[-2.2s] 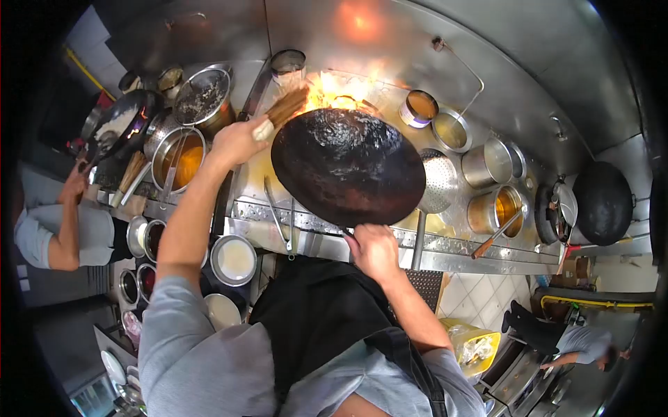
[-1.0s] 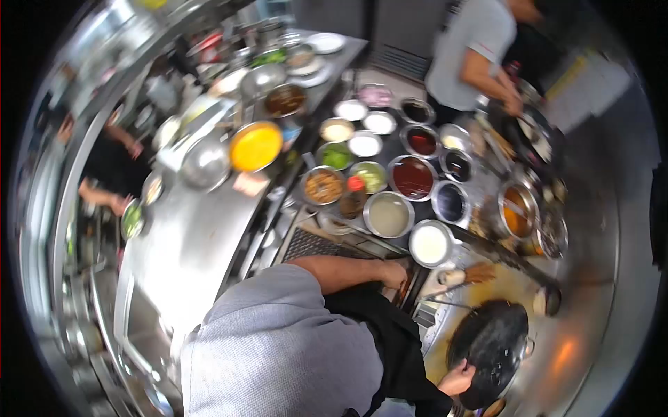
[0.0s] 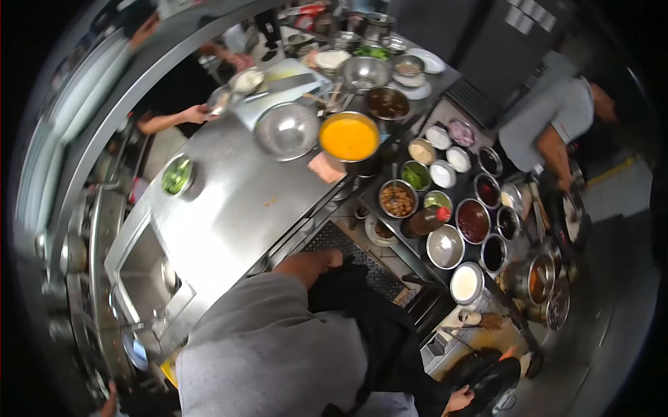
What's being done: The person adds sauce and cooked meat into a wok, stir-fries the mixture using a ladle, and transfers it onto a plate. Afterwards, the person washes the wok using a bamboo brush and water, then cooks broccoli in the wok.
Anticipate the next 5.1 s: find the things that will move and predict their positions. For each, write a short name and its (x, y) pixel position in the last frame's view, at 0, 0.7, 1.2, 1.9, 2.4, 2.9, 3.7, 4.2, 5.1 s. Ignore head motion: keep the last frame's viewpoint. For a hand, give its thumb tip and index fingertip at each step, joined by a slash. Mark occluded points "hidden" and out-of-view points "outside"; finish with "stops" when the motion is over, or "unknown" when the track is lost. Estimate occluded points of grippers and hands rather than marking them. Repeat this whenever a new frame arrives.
black wok: (483, 386) (497, 399) (486, 410) (482, 408) (486, 397) (482, 395) (482, 395) (480, 398) (485, 415)
bamboo wok brush: (480, 320) (480, 320) (480, 320) (480, 320) (480, 320) (485, 319) (474, 386) (500, 384) (505, 329)
left hand: (335, 267)/(333, 265) (427, 326)/(429, 327) (453, 410)/(460, 408) (458, 404)/(463, 407) (471, 394)/(470, 396) (482, 331)/(492, 327) (487, 388)/(489, 391) (503, 386)/(507, 388) (499, 337)/(510, 328)
right hand: (468, 386)/(470, 390) outside outside outside outside outside (476, 405)/(480, 409) (472, 388)/(469, 388) outside

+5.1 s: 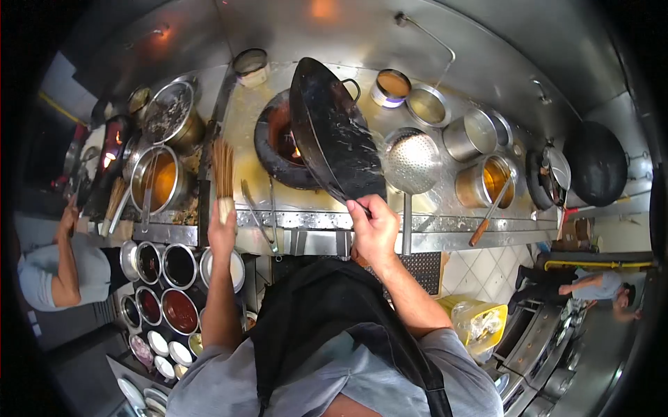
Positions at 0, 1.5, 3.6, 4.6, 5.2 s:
black wok: (336, 133) (317, 122) stops
bamboo wok brush: (224, 179) (240, 211) stops
steel ladle with wooden handle: (495, 206) (497, 199) hidden (491, 159) (457, 137)
small steel bowl: hidden hidden outside (385, 185) (394, 364)
broccoli florets: hidden hidden outside (265, 134) (312, 121)
left hand: (233, 212)/(217, 200) (293, 262)/(291, 255) outside (281, 195)/(283, 200) (303, 371)/(298, 369)
right hand: (349, 203)/(358, 208) (479, 209)/(478, 214) (371, 189)/(380, 189) (481, 182)/(477, 177) (452, 142)/(453, 144)

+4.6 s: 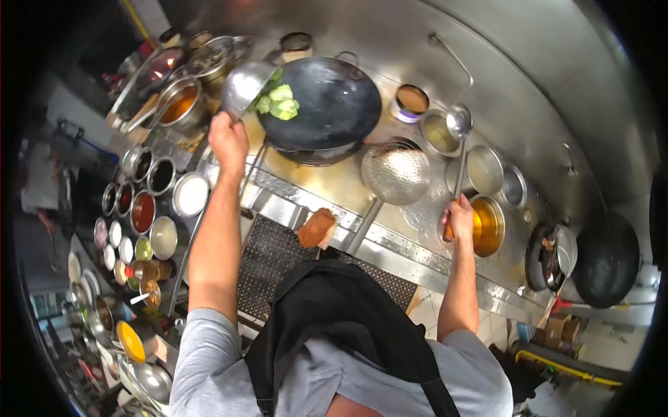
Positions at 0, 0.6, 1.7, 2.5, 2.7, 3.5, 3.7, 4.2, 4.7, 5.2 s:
steel ladle with wooden handle: (460, 172) (445, 157) (388, 124) (448, 154) (448, 152) (359, 109) (339, 113) (446, 156) (443, 152) (453, 143)
small steel bowl: (248, 88) (195, 260) (178, 402) stops
broccoli florets: (276, 100) (319, 105) stops
left hand: (233, 122)/(232, 125) (196, 302)/(195, 300) (235, 315)/(239, 316) (231, 291)/(234, 294) (233, 259)/(235, 261) (281, 154)/(285, 152) (280, 153)/(284, 148) (229, 234)/(232, 232) (236, 298)/(236, 301) (235, 289)/(235, 292)
right hand: (450, 203)/(448, 197) (444, 165)/(444, 166) (404, 148)/(397, 144) (446, 165)/(446, 166) (456, 158)/(457, 160) (379, 127)/(358, 120) (347, 134)/(342, 130) (433, 187)/(438, 173) (440, 164)/(439, 165) (466, 158)/(455, 154)

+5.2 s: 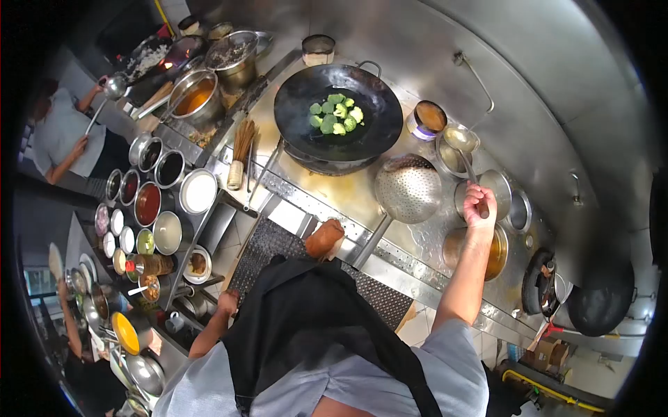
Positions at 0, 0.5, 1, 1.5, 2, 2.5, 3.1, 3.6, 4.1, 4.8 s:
steel ladle with wooden handle: (470, 170) (407, 158) (413, 177) (494, 279) (473, 265) (467, 266) stops
small metal spoon: (138, 290) (138, 290) (138, 290) (138, 290) (138, 290) (138, 290) (138, 290) (131, 304) (138, 293) (147, 296)
left hand: (236, 290)/(236, 293) (215, 272)/(216, 273) (203, 286)/(204, 284) (214, 266)/(217, 265) (240, 281)/(243, 282) (248, 322)/(248, 322) (133, 300)/(134, 298) (127, 304)/(128, 301) (135, 300)/(137, 297) (140, 303)/(142, 299)
right hand: (481, 187)/(471, 181) (427, 185)/(406, 173) (382, 232)/(398, 210) (461, 288)/(467, 287) (456, 273)/(474, 269) (340, 250)/(339, 237) (262, 282)/(255, 273) (160, 301)/(156, 289) (155, 301)/(153, 287) (162, 301)/(163, 278)

